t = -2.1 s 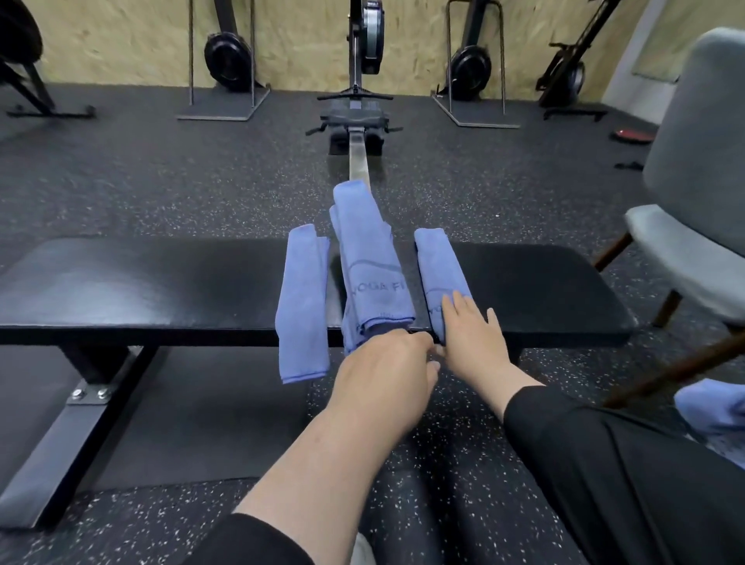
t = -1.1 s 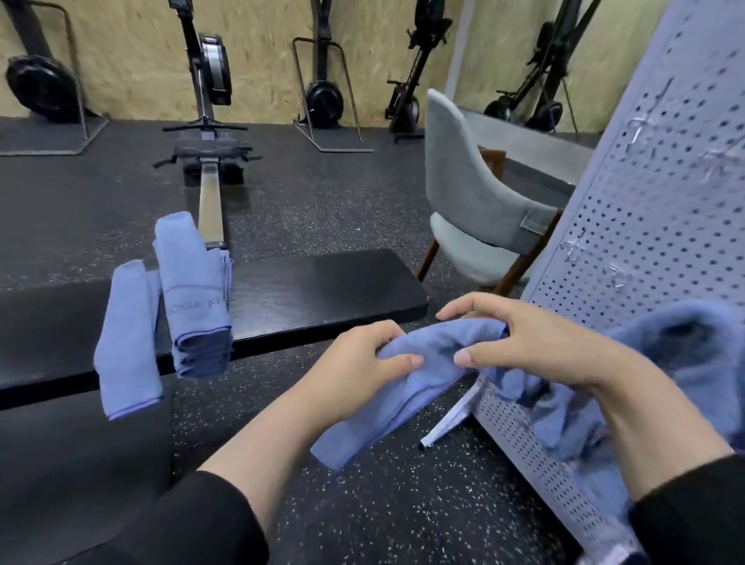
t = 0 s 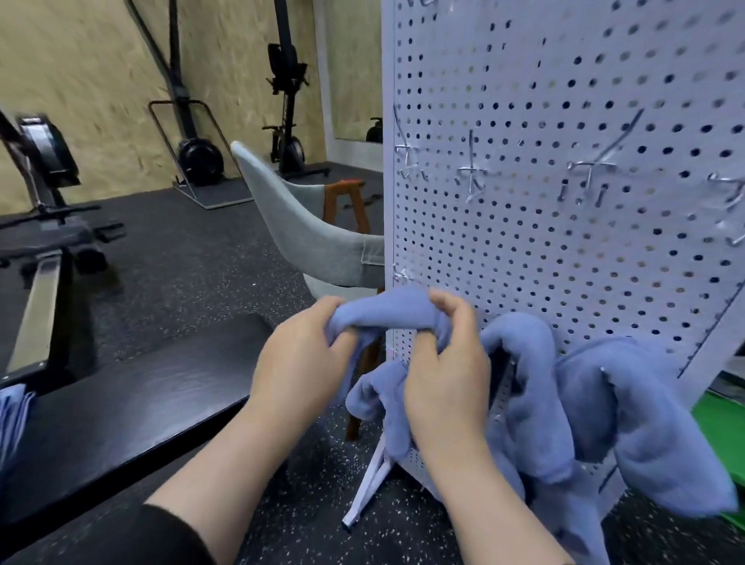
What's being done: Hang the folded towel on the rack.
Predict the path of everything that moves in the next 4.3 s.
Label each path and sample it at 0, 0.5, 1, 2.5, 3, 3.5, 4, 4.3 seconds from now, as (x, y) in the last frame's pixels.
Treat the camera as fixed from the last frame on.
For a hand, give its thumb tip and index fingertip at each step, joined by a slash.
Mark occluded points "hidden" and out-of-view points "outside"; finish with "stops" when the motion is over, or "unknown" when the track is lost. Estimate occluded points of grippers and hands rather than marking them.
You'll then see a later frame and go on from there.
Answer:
folded blue towel: (390, 310) (430, 286) (433, 309) hidden hidden hidden (441, 321) (441, 321)
folded blue towel: outside outside outside outside outside outside (34, 541) (205, 400)
left hand: (343, 331)/(357, 314) (391, 293)/(402, 284) (414, 356)/(406, 359) outside outside outside (22, 543)/(2, 563) (188, 407)/(168, 419)
right hand: (427, 324)/(427, 297) (465, 318)/(476, 273) (439, 330)/(455, 299) outside outside outside outside/(78, 491) (232, 418)/(236, 408)

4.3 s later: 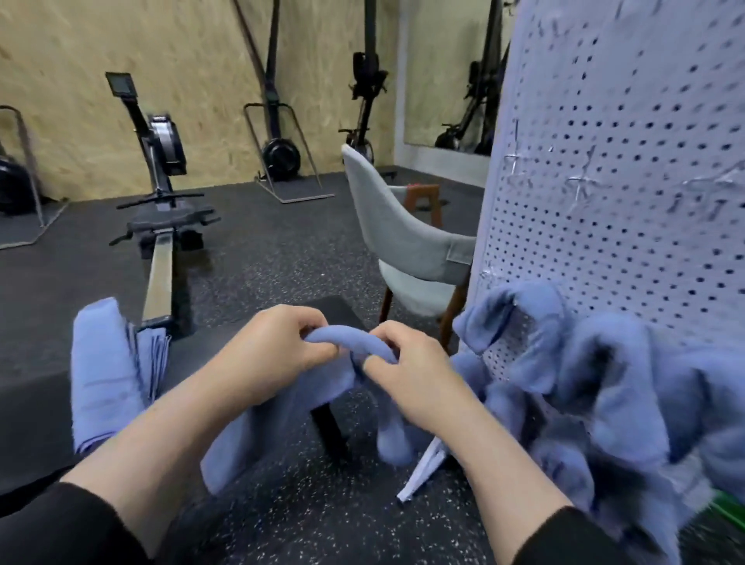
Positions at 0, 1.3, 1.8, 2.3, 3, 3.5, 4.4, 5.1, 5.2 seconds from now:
folded blue towel: (347, 345) (500, 243) (479, 268) (467, 272) hidden hidden hidden (488, 284) (488, 284)
folded blue towel: (105, 370) (105, 370) (105, 370) (105, 370) (105, 370) (83, 364) (189, 383) (592, 334) (641, 312)
left hand: (336, 348)/(323, 354) (476, 231)/(499, 220) (463, 286)/(475, 272) (439, 325)/(447, 308) (66, 432)/(82, 434) outside/(8, 456) (179, 351)/(181, 345) (576, 359)/(564, 361) (573, 340)/(561, 357)

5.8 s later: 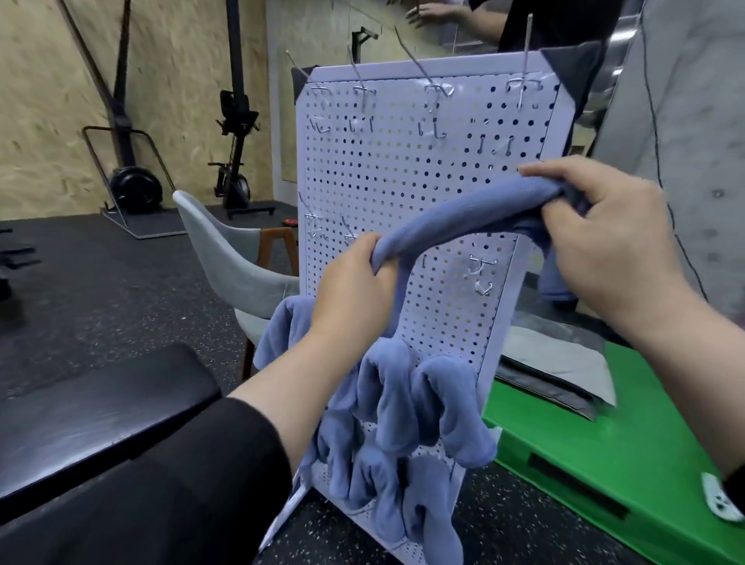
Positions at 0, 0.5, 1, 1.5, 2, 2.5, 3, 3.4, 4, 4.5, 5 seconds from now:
folded blue towel: (471, 213) (460, 301) (478, 314) stops
folded blue towel: outside outside outside outside outside outside (12, 450) (237, 386) (355, 268) (416, 207) (413, 233)
left hand: (383, 255)/(387, 265) (435, 332)/(431, 288) (257, 367)/(263, 342) outside outside outside (25, 451)/(18, 463) (237, 407)/(206, 411) (306, 299)/(314, 274) (366, 188)/(392, 167) (374, 218)/(384, 218)
right hand: (556, 200)/(524, 170) (493, 352)/(493, 296) (289, 363)/(283, 333) outside outside outside (69, 395)/(35, 424) (269, 391)/(279, 385) (397, 281)/(380, 260) (432, 249)/(447, 227) (428, 264)/(462, 229)

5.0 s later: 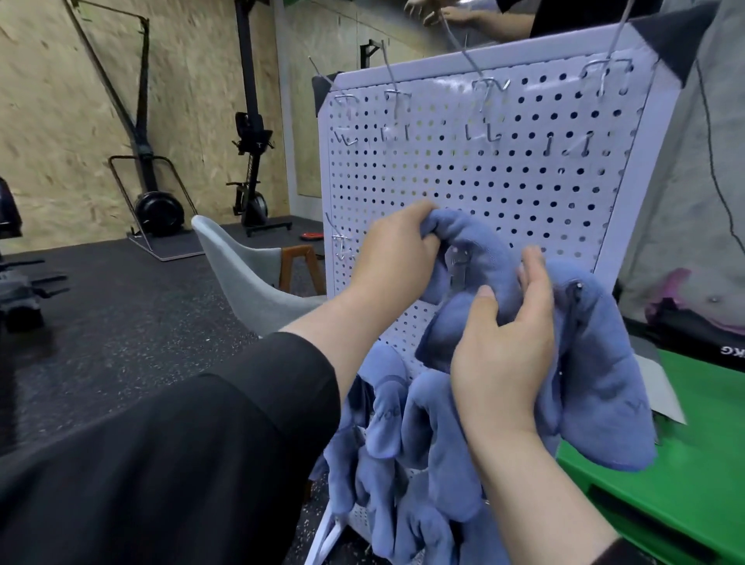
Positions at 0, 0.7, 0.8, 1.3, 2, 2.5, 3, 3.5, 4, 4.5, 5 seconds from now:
folded blue towel: (471, 256) (445, 303) stops
folded blue towel: outside outside outside outside outside outside (169, 475) (275, 339) (376, 223) (374, 256) (361, 278)
left hand: (418, 239)/(430, 238) (384, 364)/(382, 318) (316, 380)/(316, 339) outside outside outside (163, 479)/(133, 501) (230, 364)/(224, 369) (318, 216)/(335, 204) (338, 257)/(337, 271) (342, 337)/(344, 306)
right hand: (492, 293)/(532, 248) (415, 329)/(433, 266) (347, 337)/(348, 287) outside outside outside (166, 498)/(209, 446) (325, 345)/(323, 332) (414, 260)/(424, 233) (404, 289)/(412, 242) (374, 272)/(393, 238)

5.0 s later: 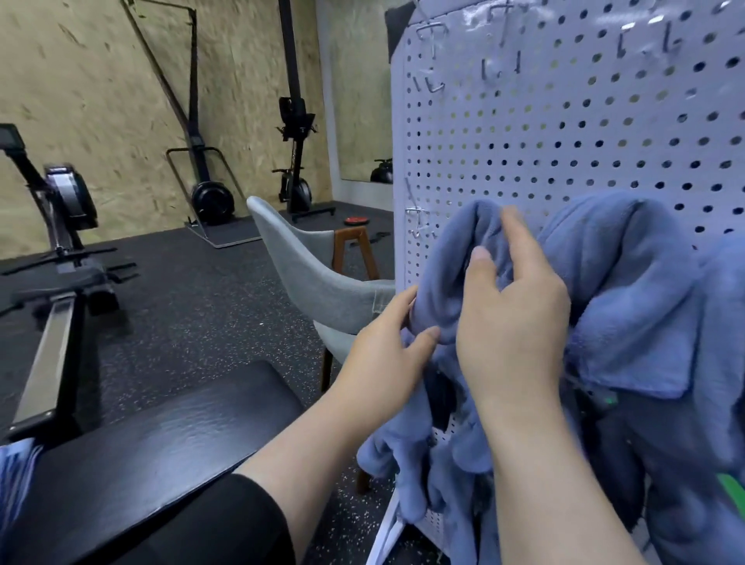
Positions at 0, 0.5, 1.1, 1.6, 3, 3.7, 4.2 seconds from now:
folded blue towel: (463, 256) hidden hidden hidden (487, 259) stops
folded blue towel: outside outside outside outside (307, 331) (410, 157) (408, 203)
left hand: (434, 329)/(433, 291) outside outside outside (250, 368)/(256, 357) (348, 135)/(375, 117) (374, 205)/(388, 199)
right hand: (486, 249)/(509, 204) (103, 447)/(101, 441) outside outside (352, 342)/(321, 306) (435, 191)/(450, 156) (429, 223)/(440, 175)

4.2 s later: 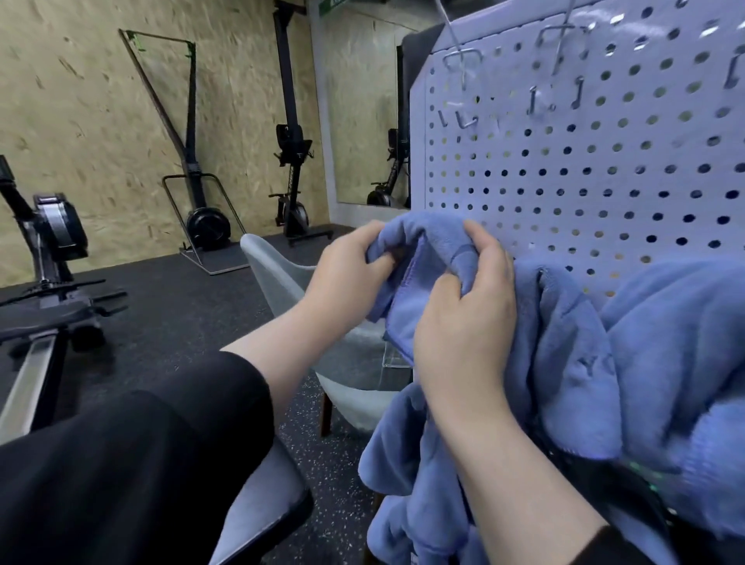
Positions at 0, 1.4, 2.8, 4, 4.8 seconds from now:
left hand: (386, 257)/(404, 250) outside outside unknown
right hand: (459, 284)/(470, 225) outside outside unknown

